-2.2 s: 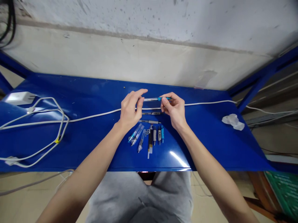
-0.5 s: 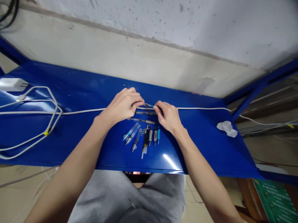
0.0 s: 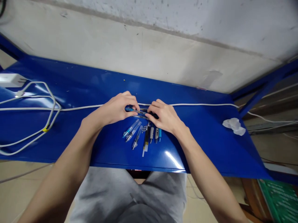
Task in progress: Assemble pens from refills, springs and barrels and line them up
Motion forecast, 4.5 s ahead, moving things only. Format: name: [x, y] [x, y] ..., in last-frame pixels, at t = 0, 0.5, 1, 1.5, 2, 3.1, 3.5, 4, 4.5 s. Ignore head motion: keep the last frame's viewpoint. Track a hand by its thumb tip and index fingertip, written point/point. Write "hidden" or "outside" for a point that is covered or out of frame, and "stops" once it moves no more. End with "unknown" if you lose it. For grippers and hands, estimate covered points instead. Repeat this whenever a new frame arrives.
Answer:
assembled pen with blue grip: [140, 112] [142, 115] [144, 115] [146, 111] stops
clear pen barrel with blue clicker: [130, 129] [130, 129] [130, 129] [130, 129] hidden [129, 126] [130, 121] [128, 120] [126, 118]
left hand: [140, 114]/[138, 113] [142, 117]/[141, 114] [143, 116]/[142, 115] [146, 111]/[143, 110] [132, 121]/[135, 119] [128, 114]/[134, 115] [133, 119]/[136, 119] [132, 120]/[134, 119] [131, 118]/[132, 118]
right hand: [145, 114]/[148, 115] [143, 119]/[145, 116] [146, 117]/[145, 116] [159, 104]/[153, 106] [167, 100]/[161, 100] [143, 159]/[147, 122] [143, 156]/[147, 122] [144, 152]/[153, 119] [145, 150]/[155, 118]

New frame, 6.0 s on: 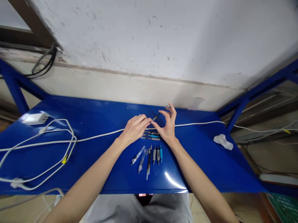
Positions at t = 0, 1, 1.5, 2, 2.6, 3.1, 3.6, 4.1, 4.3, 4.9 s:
black ink refill: [158, 115] [158, 117] [152, 123] [154, 123] [159, 132] [160, 133] [154, 124] [151, 123] [148, 120] [148, 120]
blue pen grip with tip: [162, 154] [162, 154] [162, 154] [162, 154] [163, 152] [165, 150] [167, 119] [161, 121] [163, 119] [156, 120]
assembled pen with grey grip: [151, 138] [151, 138] [151, 138] [151, 138] [151, 138] [150, 144] [146, 144] stops
left hand: [149, 122]/[152, 120] [151, 124]/[153, 126] [149, 125]/[151, 123] [149, 126]/[147, 132] [154, 134]/[154, 138] [155, 133]/[155, 138] [149, 127]/[149, 130] [146, 125]/[146, 126] [144, 122]/[144, 124] [143, 121]/[143, 121]
right hand: [152, 121]/[158, 111] [158, 122]/[156, 117] [156, 121]/[155, 117] [164, 150]/[163, 144] [162, 152]/[157, 142] [164, 152]/[158, 145] [168, 114]/[171, 114] [162, 118]/[163, 116] [160, 120]/[162, 115] [157, 121]/[154, 119]

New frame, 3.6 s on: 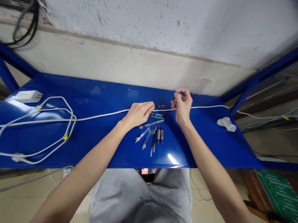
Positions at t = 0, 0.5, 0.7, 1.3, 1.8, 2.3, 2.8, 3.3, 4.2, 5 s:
black ink refill: [158, 106] [155, 105] [152, 102] [151, 102] [153, 102] [152, 102] [153, 100] [153, 100] [155, 103] [159, 110]
blue pen grip with tip: [174, 98] [166, 101] [169, 99] [161, 101] [163, 116] [165, 133] stops
small metal spring: hidden hidden hidden hidden hidden hidden hidden [151, 131] [166, 109] [161, 109]
left hand: [153, 107]/[153, 111] [150, 106]/[150, 108] [147, 103]/[148, 106] [147, 102]/[147, 103] [147, 102]/[148, 104] [148, 102]/[149, 104] [148, 100]/[149, 103] [148, 101]/[150, 103] [150, 103]/[151, 105] [156, 110]/[156, 111]
right hand: [174, 93]/[177, 94] [167, 99]/[168, 97] [164, 101]/[167, 95] [161, 102]/[158, 101] [170, 127]/[167, 126] [159, 111]/[157, 114] [153, 131]/[153, 127] [151, 135]/[152, 131] [164, 109]/[166, 108] [161, 108]/[163, 109]

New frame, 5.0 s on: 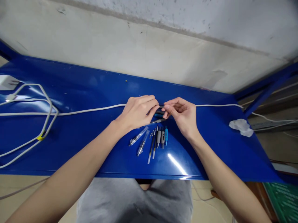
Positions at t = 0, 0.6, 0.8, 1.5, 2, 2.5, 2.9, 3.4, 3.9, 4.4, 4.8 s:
clear pen barrel with blue clicker: hidden [130, 109] [126, 106] [126, 107] [125, 106] [141, 104] [140, 103] [139, 104] [142, 103] [139, 104] [139, 106]
blue pen grip with tip: [166, 136] [166, 136] [166, 136] [165, 135] [179, 110] [170, 105] [167, 100] [165, 101] [168, 101] [167, 101] [162, 110]
left hand: [157, 106]/[157, 108] [163, 110]/[161, 112] [157, 106]/[158, 109] [158, 106]/[158, 109] [156, 106]/[156, 110] [154, 104]/[155, 104] [153, 103]/[154, 105] [154, 103]/[154, 105] [155, 103]/[155, 104] [154, 102]/[155, 103] [150, 111]/[166, 93]
right hand: [164, 104]/[166, 106] [166, 104]/[168, 116] [163, 105]/[158, 111] [168, 139]/[164, 130] [177, 117]/[179, 114] [164, 104]/[159, 104] [170, 95]/[165, 100] [168, 96]/[164, 99] [171, 96]/[165, 99] [166, 99]/[164, 98] [154, 110]/[151, 109]

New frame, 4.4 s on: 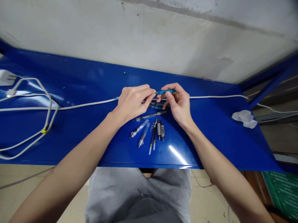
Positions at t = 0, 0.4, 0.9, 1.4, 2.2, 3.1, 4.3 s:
clear pen barrel with blue clicker: [137, 96] [138, 98] [137, 91] [151, 87] [155, 95] [154, 97] [139, 108]
blue pen grip with tip: [166, 92] [161, 101] [161, 96] [161, 92] [164, 96] [165, 94] [152, 104]
left hand: [153, 94]/[155, 95] [149, 103]/[166, 83] [154, 108]/[182, 85] [152, 86]/[155, 80] [162, 98]/[160, 95] [160, 97]/[157, 95] [142, 110]/[144, 109]
right hand: [165, 90]/[163, 89] [153, 102]/[150, 101] [162, 94]/[158, 102] [166, 88]/[162, 101] [168, 87]/[168, 105] [169, 85]/[167, 97] [157, 104]/[154, 104]

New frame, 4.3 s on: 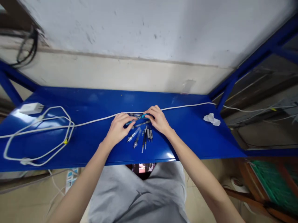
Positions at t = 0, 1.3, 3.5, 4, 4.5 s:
right hand: [145, 115]/[143, 115] [150, 122]/[148, 120] unknown

